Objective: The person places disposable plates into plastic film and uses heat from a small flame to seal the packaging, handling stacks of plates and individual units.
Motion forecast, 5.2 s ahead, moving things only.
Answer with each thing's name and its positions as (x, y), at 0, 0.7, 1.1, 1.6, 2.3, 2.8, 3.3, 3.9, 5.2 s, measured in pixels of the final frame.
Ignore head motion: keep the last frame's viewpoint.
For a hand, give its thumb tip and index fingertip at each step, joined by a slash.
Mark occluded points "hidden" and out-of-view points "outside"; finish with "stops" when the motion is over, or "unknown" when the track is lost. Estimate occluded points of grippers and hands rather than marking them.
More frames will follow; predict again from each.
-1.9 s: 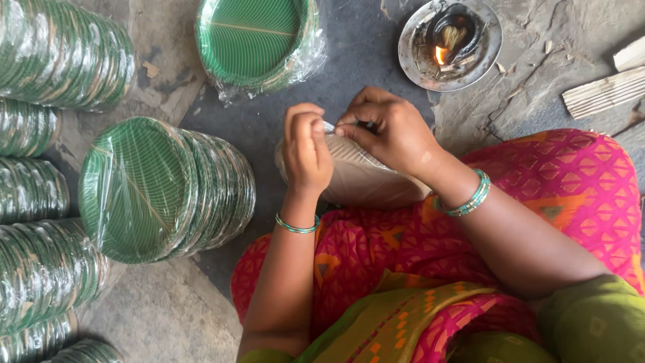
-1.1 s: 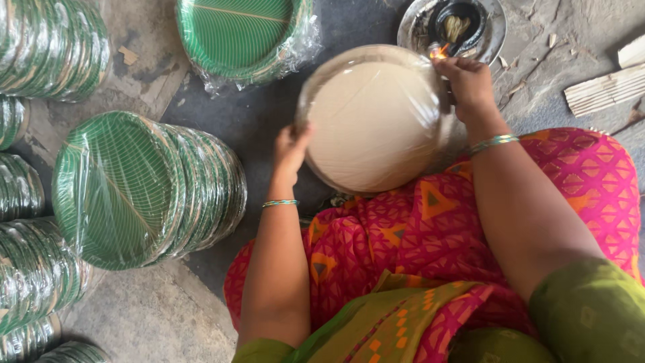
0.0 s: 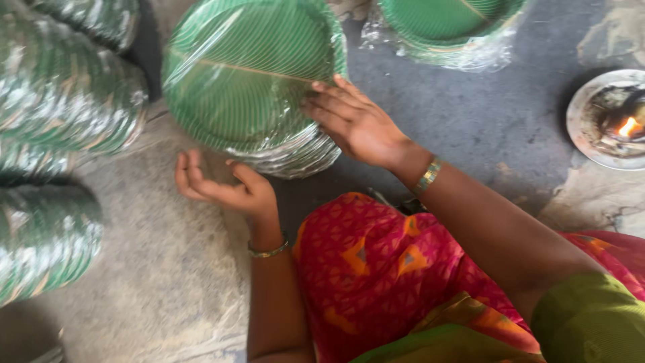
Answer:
green paper plate pack in plastic film: (254, 73) (303, 43) stops
green paper plate pack in plastic film: (448, 14) (442, 3) outside (460, 160) (445, 140) (477, 125) (521, 236) (478, 153) (530, 180)
left hand: (241, 160)/(208, 150) (366, 20)/(362, 6) outside outside (379, 146)/(357, 123) (415, 148)/(410, 156) (400, 193)/(400, 186) (443, 70)/(441, 61) (534, 98)/(535, 93)
right hand: (334, 125)/(314, 108) (499, 123)/(529, 88) (523, 127)/(552, 101) (622, 144)/(615, 136) (503, 186)/(531, 176) (534, 186)/(524, 192) outside/(640, 218) (608, 146)/(596, 148) (581, 135)/(585, 130)

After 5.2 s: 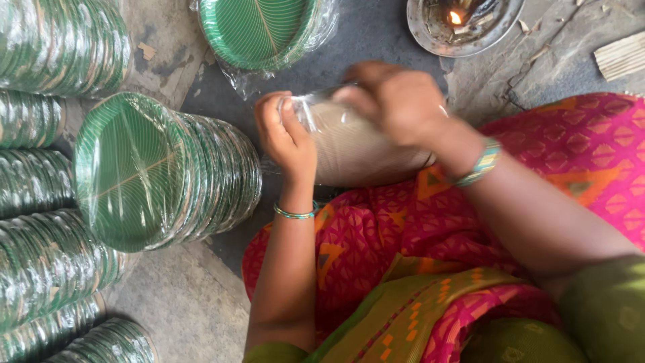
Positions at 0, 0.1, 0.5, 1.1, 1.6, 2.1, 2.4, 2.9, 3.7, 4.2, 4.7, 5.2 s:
green paper plate pack in plastic film: (363, 141) (384, 145) (381, 124) (379, 118) (338, 126) (351, 102) (354, 105) (415, 162) (390, 108) (356, 119) (366, 137) (387, 101)
left hand: (288, 103)/(288, 97) (286, 107)/(289, 101) (289, 125)/(296, 123) (327, 137)/(307, 124) (295, 152)/(272, 120) (319, 164)/(293, 132) (322, 179)/(322, 183) (221, 135)/(221, 119) (319, 75)/(314, 82) (277, 76)/(276, 75) (303, 81)/(306, 79) (325, 115)/(319, 114)
right hand: (342, 99)/(352, 87) (310, 113)/(312, 96) (401, 53)/(397, 52) (445, 48)/(447, 58) (405, 102)/(405, 84) (410, 120)/(418, 110) (429, 138)/(432, 134) (392, 70)/(399, 80) (446, 41)/(454, 37) (403, 79)/(397, 70) (371, 81)/(372, 78) (451, 36)/(453, 39)

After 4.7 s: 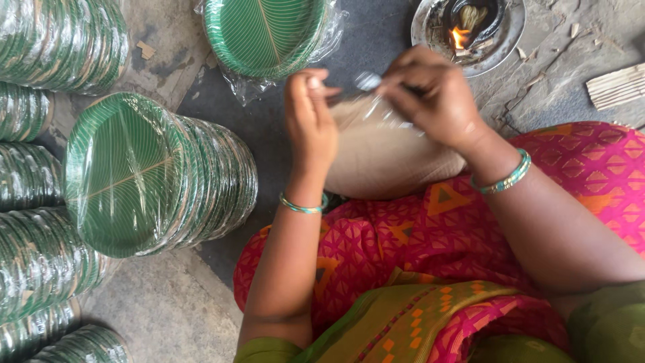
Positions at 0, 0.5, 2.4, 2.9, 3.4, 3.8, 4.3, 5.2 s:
green paper plate pack in plastic film: (383, 146) (398, 114) (103, 187) stops
green paper plate pack in plastic film: (264, 24) (264, 24) (264, 33) (297, 41) (304, 136) (348, 116) (346, 108) (295, 50)
left hand: (323, 87)/(325, 85) (336, 123)/(328, 122) (206, 67)/(193, 50) (143, 1)/(169, 20) (132, 137)/(154, 137) (292, 209)/(277, 206) (321, 167)/(315, 175) (221, 120)/(218, 113)
right hand: (392, 91)/(393, 89) (465, 55)/(467, 58) (361, 91)/(358, 80) (353, 95)/(358, 59) (410, 63)/(416, 59) (434, 164)/(438, 156) (399, 145)/(405, 143) (385, 92)/(378, 99)

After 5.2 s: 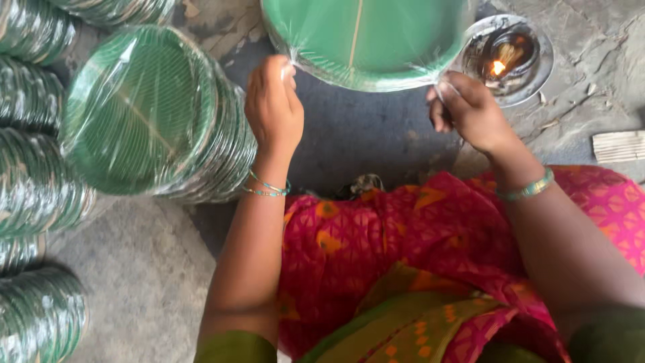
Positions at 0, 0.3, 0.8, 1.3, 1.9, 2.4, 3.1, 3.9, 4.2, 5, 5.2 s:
green paper plate pack in plastic film: (365, 28) (383, 136) (424, 115) (416, 119) (397, 138) (424, 119) (402, 105) (395, 110) (399, 101) stops
left hand: (287, 72)/(287, 64) (326, 68)/(325, 67) (402, 38)/(396, 36) (370, 47)/(372, 45) (304, 84)/(318, 84) (378, 123)/(360, 107) (356, 122)/(329, 79) (346, 163)/(339, 165) (330, 136)/(318, 121) (346, 146)/(343, 147) (340, 155)/(339, 156)
right hand: (440, 85)/(430, 92) (437, 89)/(450, 87) (496, 79)/(516, 81) (464, 98)/(466, 87) (392, 93)/(381, 82) (505, 77)/(505, 81) (473, 105)/(479, 96) (448, 162)/(448, 162) (462, 147)/(466, 151) (464, 145)/(465, 144) (462, 145)/(463, 143)

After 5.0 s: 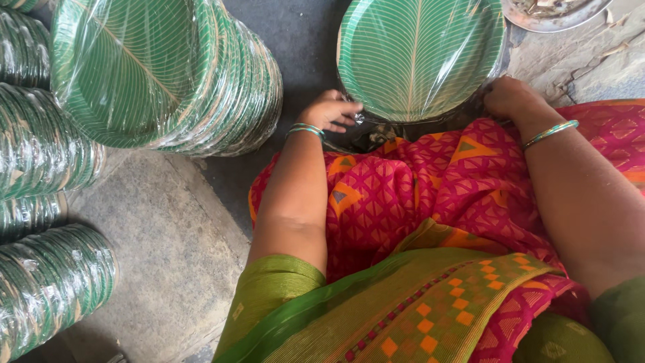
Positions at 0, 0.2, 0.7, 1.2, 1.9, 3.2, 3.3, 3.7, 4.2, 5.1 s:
green paper plate pack in plastic film: (419, 50) (418, 51) (407, 48) (390, 85) (393, 142) (396, 56) (398, 55) (409, 55) (474, 131) (466, 60)
left hand: (355, 104)/(351, 104) (349, 114)/(347, 115) (350, 101)/(338, 90) (358, 113)/(367, 99) (373, 133)/(376, 133) (325, 108)/(297, 89) (325, 97)/(298, 78) (343, 113)/(340, 115) (277, 46)/(277, 43) outside/(387, 5)
right hand: (489, 98)/(491, 98) (487, 98)/(488, 96) (475, 81)/(501, 45) (404, 132)/(396, 105) (392, 135)/(391, 132) (466, 76)/(494, 49) (465, 84)/(491, 69) (475, 106)/(475, 104) (485, 75)/(482, 77) (556, 6)/(566, 3)

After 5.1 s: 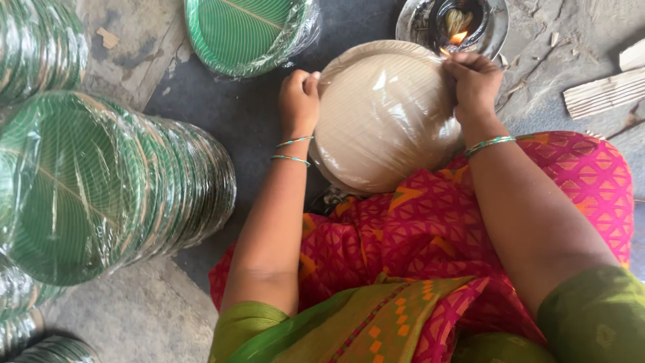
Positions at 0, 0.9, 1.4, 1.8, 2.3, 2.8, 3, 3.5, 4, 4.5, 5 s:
green paper plate pack in plastic film: (386, 116) (341, 180) (390, 112) (382, 112) (325, 146) (8, 237) (56, 206) (13, 225) stops
green paper plate pack in plastic film: (247, 22) (247, 22) (247, 22) (247, 22) (247, 22) (247, 22) (247, 22) (247, 22) (242, 55) (237, 40) (244, 46)
left hand: (314, 75)/(308, 83) (318, 110)/(318, 108) (327, 127)/(315, 124) (321, 118)/(304, 111) (271, 148)/(239, 101) (90, 248)/(6, 298) (121, 255)/(82, 272) (208, 140)/(176, 113) (215, 112)/(188, 99) (232, 112)/(220, 93) (207, 93)/(203, 88)
right hand: (447, 61)/(453, 58) (340, 131)/(338, 120) (456, 51)/(458, 53) (449, 51)/(452, 58) (408, 129)/(413, 110) (119, 198)/(89, 214) (124, 198)/(93, 213) (282, 92)/(283, 51) (310, 83)/(319, 32) (315, 66)/(311, 59) (299, 71)/(298, 61)

